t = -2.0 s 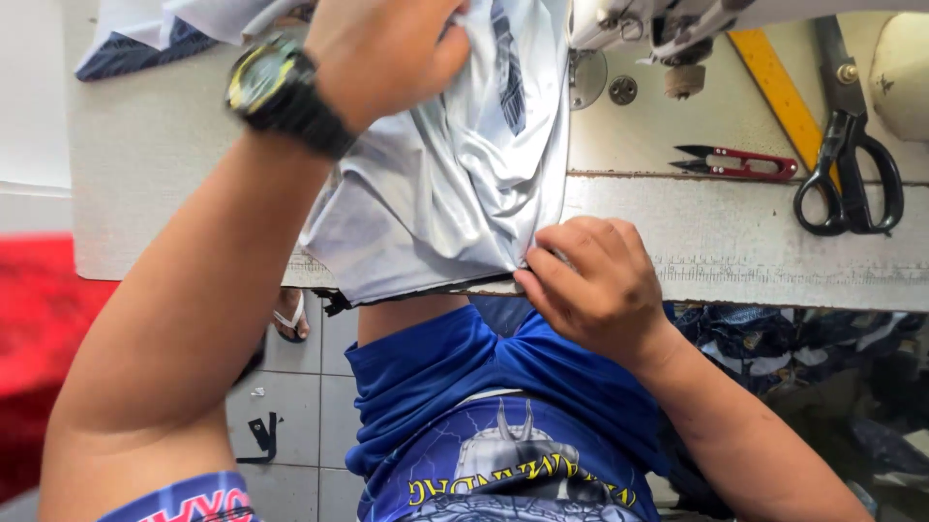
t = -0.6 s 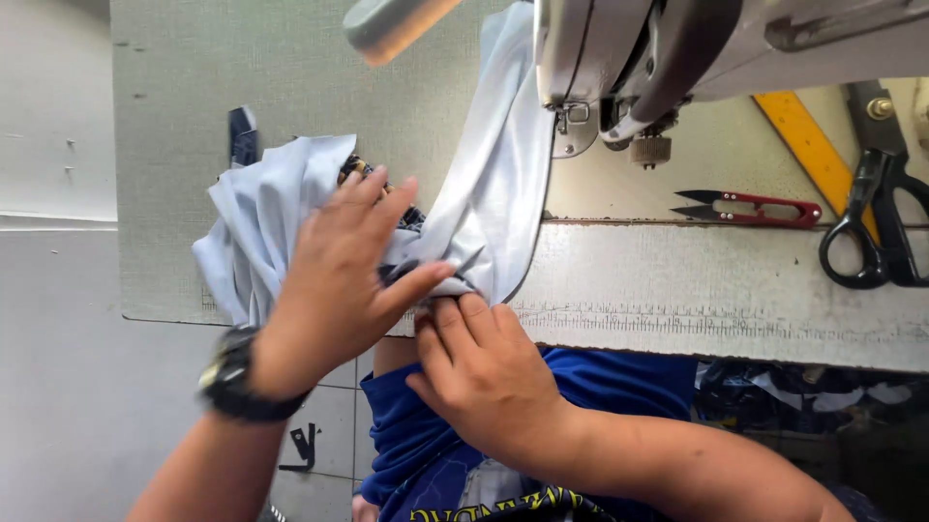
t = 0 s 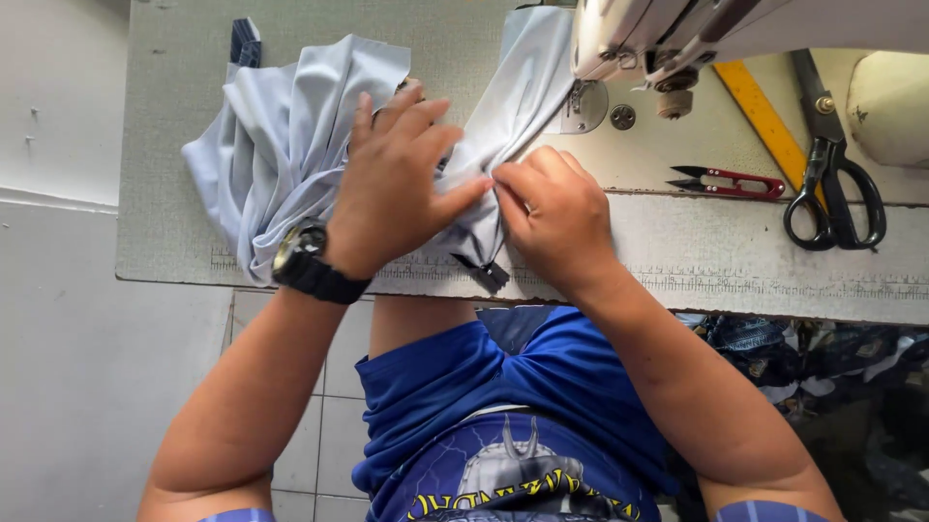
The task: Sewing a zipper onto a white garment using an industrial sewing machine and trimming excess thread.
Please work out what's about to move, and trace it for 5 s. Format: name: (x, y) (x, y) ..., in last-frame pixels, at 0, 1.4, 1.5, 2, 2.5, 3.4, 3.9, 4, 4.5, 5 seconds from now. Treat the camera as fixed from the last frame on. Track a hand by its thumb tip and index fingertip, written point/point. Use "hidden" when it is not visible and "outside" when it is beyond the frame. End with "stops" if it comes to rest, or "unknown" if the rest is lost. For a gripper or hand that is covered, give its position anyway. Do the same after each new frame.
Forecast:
white patterned garment with black zipper: (385, 174) (400, 173) (396, 180) (396, 177) (387, 177) (379, 185) (375, 200) (377, 197) (378, 193) (383, 204)
left hand: (481, 185)/(453, 148) (309, 192)/(294, 184) (301, 211)/(289, 188) (442, 192)/(437, 183) (385, 204)/(379, 194) (447, 215)/(419, 199) (434, 250)/(451, 241) (424, 234)/(428, 247) (482, 197)/(485, 190) (451, 197)/(459, 194)
right hand: (497, 185)/(502, 191) (493, 242)/(519, 211) (487, 247)/(518, 220) (470, 251)/(505, 215) (466, 269)/(472, 229) (499, 266)/(520, 224) (511, 281)/(517, 262) (510, 290)/(518, 275) (522, 293)/(524, 268) (525, 287)/(520, 261)

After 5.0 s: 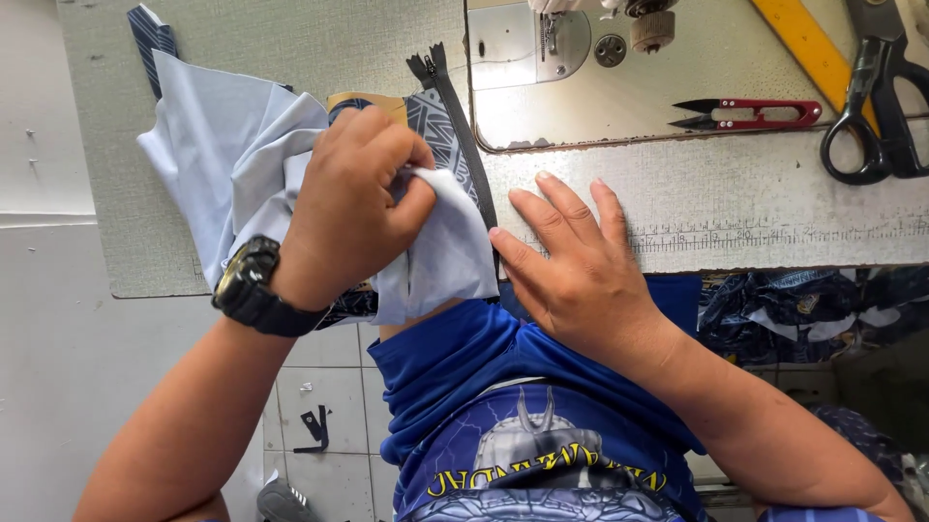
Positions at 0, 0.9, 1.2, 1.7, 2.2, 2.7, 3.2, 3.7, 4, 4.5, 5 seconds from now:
white patterned garment with black zipper: (334, 196) (341, 189) (342, 189) (334, 179) (324, 190) (303, 190) (311, 181) (317, 173) (313, 175) (314, 180) (314, 169)
left hand: (410, 177)/(418, 172) (440, 130)/(431, 123) (422, 142)/(423, 123) (436, 131)/(438, 114) (414, 141)/(412, 135) (407, 153)/(386, 114) (390, 108)/(397, 106) (380, 100)/(391, 98) (408, 109)/(402, 95) (420, 120)/(392, 69) (419, 113)/(392, 63)
right hand: (508, 265)/(498, 238) (511, 263)/(503, 232) (507, 257)/(495, 233) (501, 254)/(494, 237) (463, 156)/(445, 101) (427, 83)/(411, 14) (451, 163)/(451, 144) (442, 176)/(439, 137) (450, 177)/(445, 138) (465, 269)/(470, 246) (471, 268)/(474, 249)

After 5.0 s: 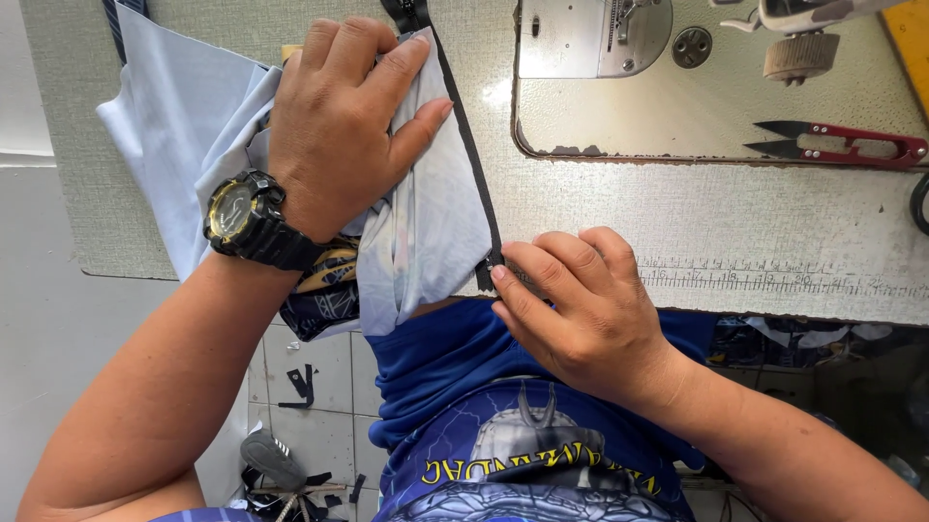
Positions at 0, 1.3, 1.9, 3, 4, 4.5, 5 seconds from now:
white patterned garment with black zipper: (319, 167) (323, 167) (330, 159) (324, 162) (332, 192) stops
left hand: (448, 103)/(422, 39) (416, 246)/(420, 226) (478, 251)/(481, 232) (461, 165)/(452, 115) (520, 255)/(523, 174) (523, 257)/(527, 157) (528, 256)/(529, 160)
right hand: (494, 299)/(500, 276) (489, 308)/(502, 282) (495, 310)/(503, 278) (492, 312)/(501, 283) (547, 170)/(534, 136) (556, 178)/(540, 140) (553, 181)/(535, 128)

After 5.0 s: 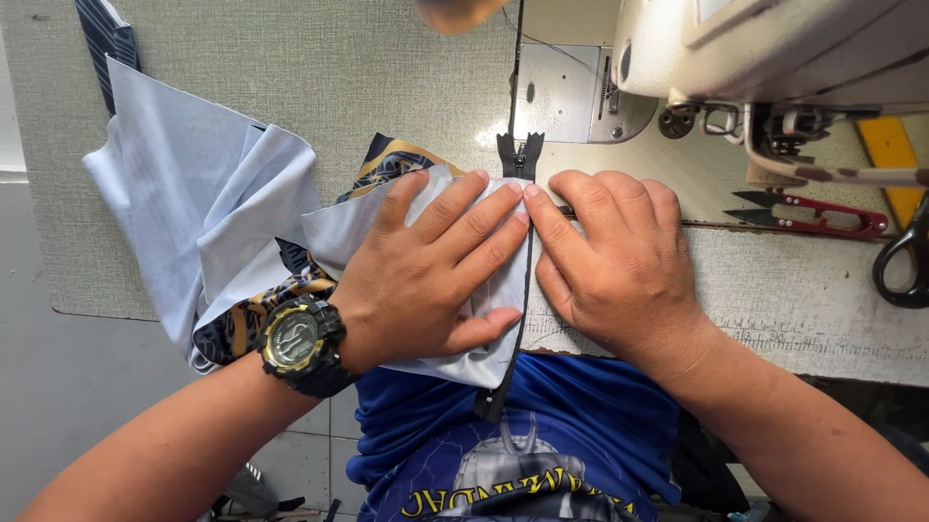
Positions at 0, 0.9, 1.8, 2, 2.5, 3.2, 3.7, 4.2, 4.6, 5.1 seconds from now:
white patterned garment with black zipper: (331, 244) (370, 219) (331, 234) (337, 236) (379, 234) (367, 236) (372, 234) stops
left hand: (521, 311)/(523, 218) (588, 255)/(593, 145) (550, 275)/(545, 177) (553, 278)/(556, 179) stops
right hand: (547, 239)/(530, 189) (646, 166)/(611, 114) (645, 178)/(664, 144) (589, 135)/(632, 119) (587, 204)/(575, 152) (607, 117)/(623, 96) (632, 100)/(650, 102) (644, 95)/(656, 105) stops

